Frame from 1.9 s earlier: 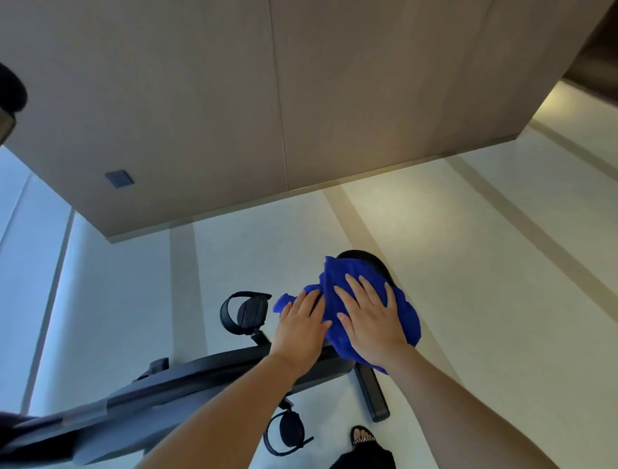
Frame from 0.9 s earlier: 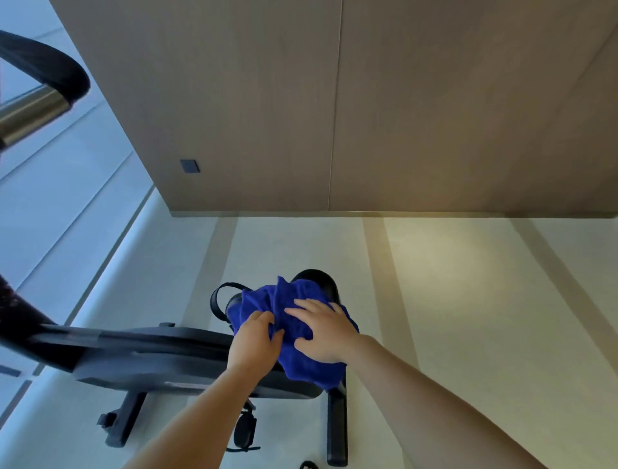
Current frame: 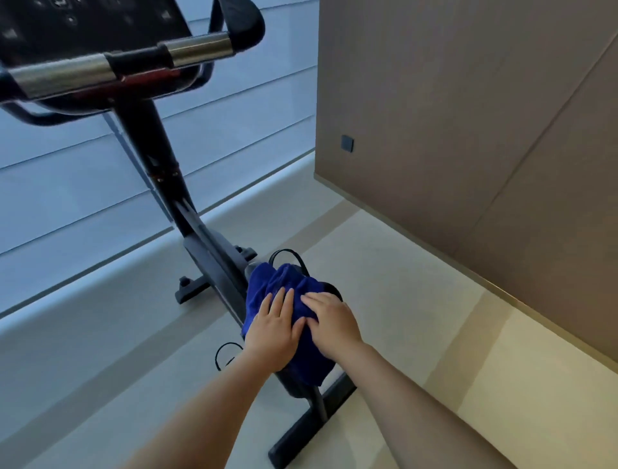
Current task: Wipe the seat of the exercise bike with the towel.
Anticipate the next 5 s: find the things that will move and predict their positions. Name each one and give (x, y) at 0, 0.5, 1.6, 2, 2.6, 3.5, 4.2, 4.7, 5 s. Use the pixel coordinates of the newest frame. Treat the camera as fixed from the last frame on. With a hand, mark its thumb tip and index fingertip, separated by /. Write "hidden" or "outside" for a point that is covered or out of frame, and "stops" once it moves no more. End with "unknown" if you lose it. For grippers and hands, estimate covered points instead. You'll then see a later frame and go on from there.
blue towel: (293, 317) (296, 311) (278, 294) (300, 319) (301, 326) (303, 325) (278, 296) (291, 303) (305, 318)
left hand: (302, 314)/(290, 287) (302, 299)/(288, 273) (277, 273)/(258, 252) (299, 314)/(268, 299) (277, 300)/(258, 309) (287, 305)/(266, 305) (271, 266)/(253, 260) (284, 281)/(263, 272) (319, 302)/(283, 288)
right hand: (306, 311)/(302, 287) (303, 296)/(296, 276) (280, 278)/(268, 261) (300, 307)/(280, 295) (291, 307)/(267, 297) (301, 309)/(280, 298) (292, 289)/(276, 271) (296, 283)/(279, 271) (319, 298)/(300, 287)

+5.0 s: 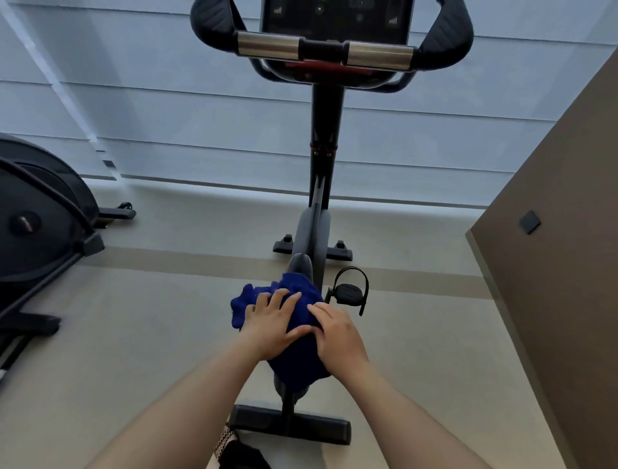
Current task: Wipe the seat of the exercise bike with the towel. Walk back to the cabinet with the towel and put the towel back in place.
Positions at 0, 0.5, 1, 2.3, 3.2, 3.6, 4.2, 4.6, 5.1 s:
left hand: (310, 324)/(298, 289) (322, 364)/(331, 305) (289, 353)/(315, 311) unknown
right hand: (313, 321)/(309, 299) (344, 350)/(343, 321) (297, 354)/(319, 325) unknown

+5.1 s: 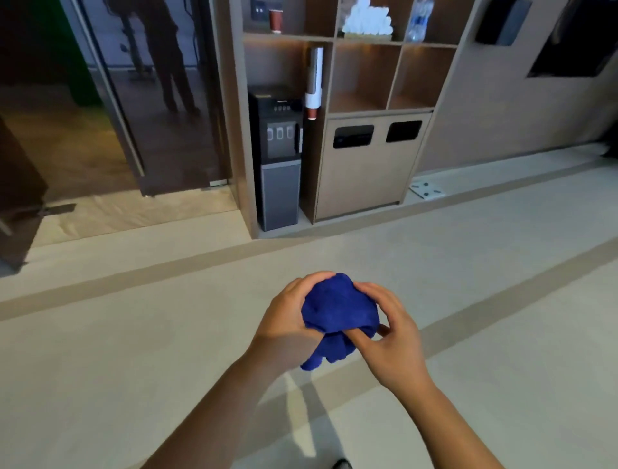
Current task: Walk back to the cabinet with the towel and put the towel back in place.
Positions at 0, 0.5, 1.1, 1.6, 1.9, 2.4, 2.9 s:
blue towel: (338, 316) (360, 168) (334, 96) (329, 61) (325, 31) (313, 28) (313, 29)
left hand: (331, 321)/(342, 280) (367, 178)/(360, 150) (337, 95)/(334, 86) (332, 61)/(326, 46) (324, 30)/(323, 14) (313, 27)/(310, 23) (313, 30)/(310, 23)
right hand: (344, 326)/(352, 288) (367, 181)/(365, 158) (340, 102)/(338, 87) (335, 64)/(335, 50) (330, 39)/(331, 27) (316, 29)/(316, 20) (317, 27)/(315, 20)

